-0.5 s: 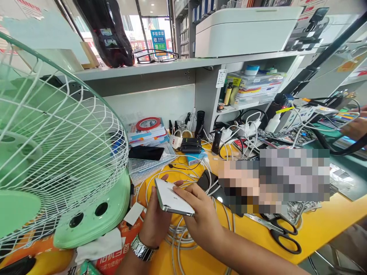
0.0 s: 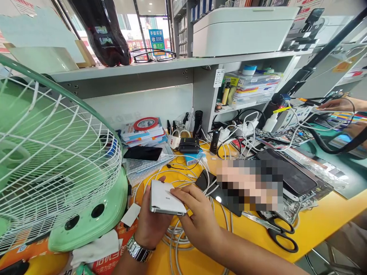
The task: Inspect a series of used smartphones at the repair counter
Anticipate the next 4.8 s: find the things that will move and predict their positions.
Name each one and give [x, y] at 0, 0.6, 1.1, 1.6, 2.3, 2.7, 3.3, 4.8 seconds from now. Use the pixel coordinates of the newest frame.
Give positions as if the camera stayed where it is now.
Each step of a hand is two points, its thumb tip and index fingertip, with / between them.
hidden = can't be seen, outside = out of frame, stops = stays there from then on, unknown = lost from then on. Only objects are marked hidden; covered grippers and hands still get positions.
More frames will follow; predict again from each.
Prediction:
white Xiaomi smartphone: [167, 199] [159, 192] [162, 193] [161, 194] [162, 194] [162, 193] [162, 193] [175, 207]
left hand: [151, 186]/[164, 177] [146, 185]/[157, 179] [149, 184]/[158, 179] [148, 186]/[159, 179] [148, 185]/[159, 179] [149, 185]/[158, 178] [149, 185]/[159, 178] [161, 187]/[166, 177]
right hand: [181, 206]/[169, 192] [240, 177]/[235, 164] [295, 180]/[290, 170] [306, 182]/[298, 172] [303, 185]/[295, 174] [309, 185]/[301, 173] [305, 188]/[298, 176] [171, 198]/[165, 188]

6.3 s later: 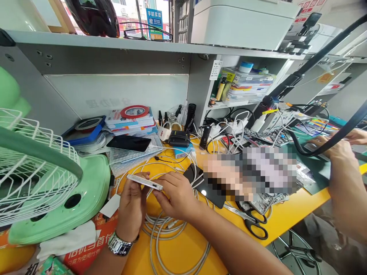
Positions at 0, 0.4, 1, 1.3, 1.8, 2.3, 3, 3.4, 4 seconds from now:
white Xiaomi smartphone: [145, 182] [144, 188] [144, 190] [143, 190] [144, 190] [146, 188] [147, 191] [144, 194] [140, 196]
left hand: [137, 183]/[145, 180] [134, 180]/[140, 165] [136, 179]/[142, 165] [136, 177]/[141, 164] [135, 178]/[136, 164] [135, 177]/[134, 163] [137, 175]/[137, 163] [136, 176]/[136, 164] [134, 175]/[139, 164]
right hand: [154, 193]/[150, 187] [159, 189]/[151, 182] [159, 189]/[148, 179] [150, 206]/[146, 182] [155, 215]/[144, 184] [157, 210]/[144, 184] [151, 216]/[143, 186] [147, 223]/[141, 187] [142, 233]/[140, 192]

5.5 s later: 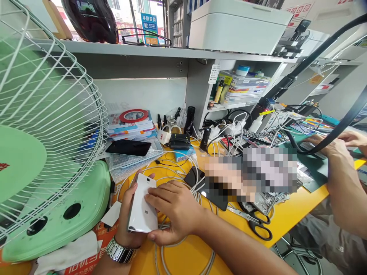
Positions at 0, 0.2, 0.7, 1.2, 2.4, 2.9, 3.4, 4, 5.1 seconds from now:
white Xiaomi smartphone: [143, 204] [140, 206] [143, 202] [143, 202] [141, 201] [143, 202] [145, 202] [148, 201] [171, 196]
left hand: [138, 182]/[144, 171] [135, 182]/[144, 171] [136, 183]/[148, 173] [138, 185]/[146, 173] [138, 184]/[144, 173] [140, 185]/[146, 172] [142, 183]/[154, 175] [144, 189]/[145, 174] [150, 186]/[152, 175]
right hand: [146, 246]/[144, 201] [145, 248]/[142, 202] [148, 238]/[144, 199] [159, 214]/[150, 200] [259, 188]/[256, 178] [255, 180]/[260, 166] [261, 180]/[266, 169] [185, 204]/[180, 193] [160, 193]/[156, 187]

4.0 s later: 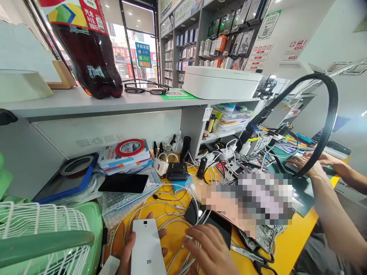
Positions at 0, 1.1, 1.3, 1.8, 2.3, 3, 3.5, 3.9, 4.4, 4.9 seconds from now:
white Xiaomi smartphone: [147, 251] [173, 245] [179, 227] [170, 249] [161, 245] [144, 242] [141, 241] [143, 243] [139, 244] [139, 242]
left hand: [143, 236]/[142, 214] [151, 238]/[151, 217] [152, 241]/[152, 216] [146, 238]/[151, 216] [145, 235]/[150, 215] [140, 230]/[150, 212] [141, 231]/[147, 214] [140, 235]/[148, 220] [143, 237]/[144, 229] [142, 236]/[147, 227]
right hand: [190, 258]/[184, 243] [162, 244]/[157, 235] [163, 236]/[160, 236] [164, 254]/[156, 240] [174, 265]/[156, 233] [165, 240]/[156, 233] [168, 236]/[155, 234] [171, 236]/[155, 233] [165, 239]/[155, 234] [166, 240]/[153, 234]

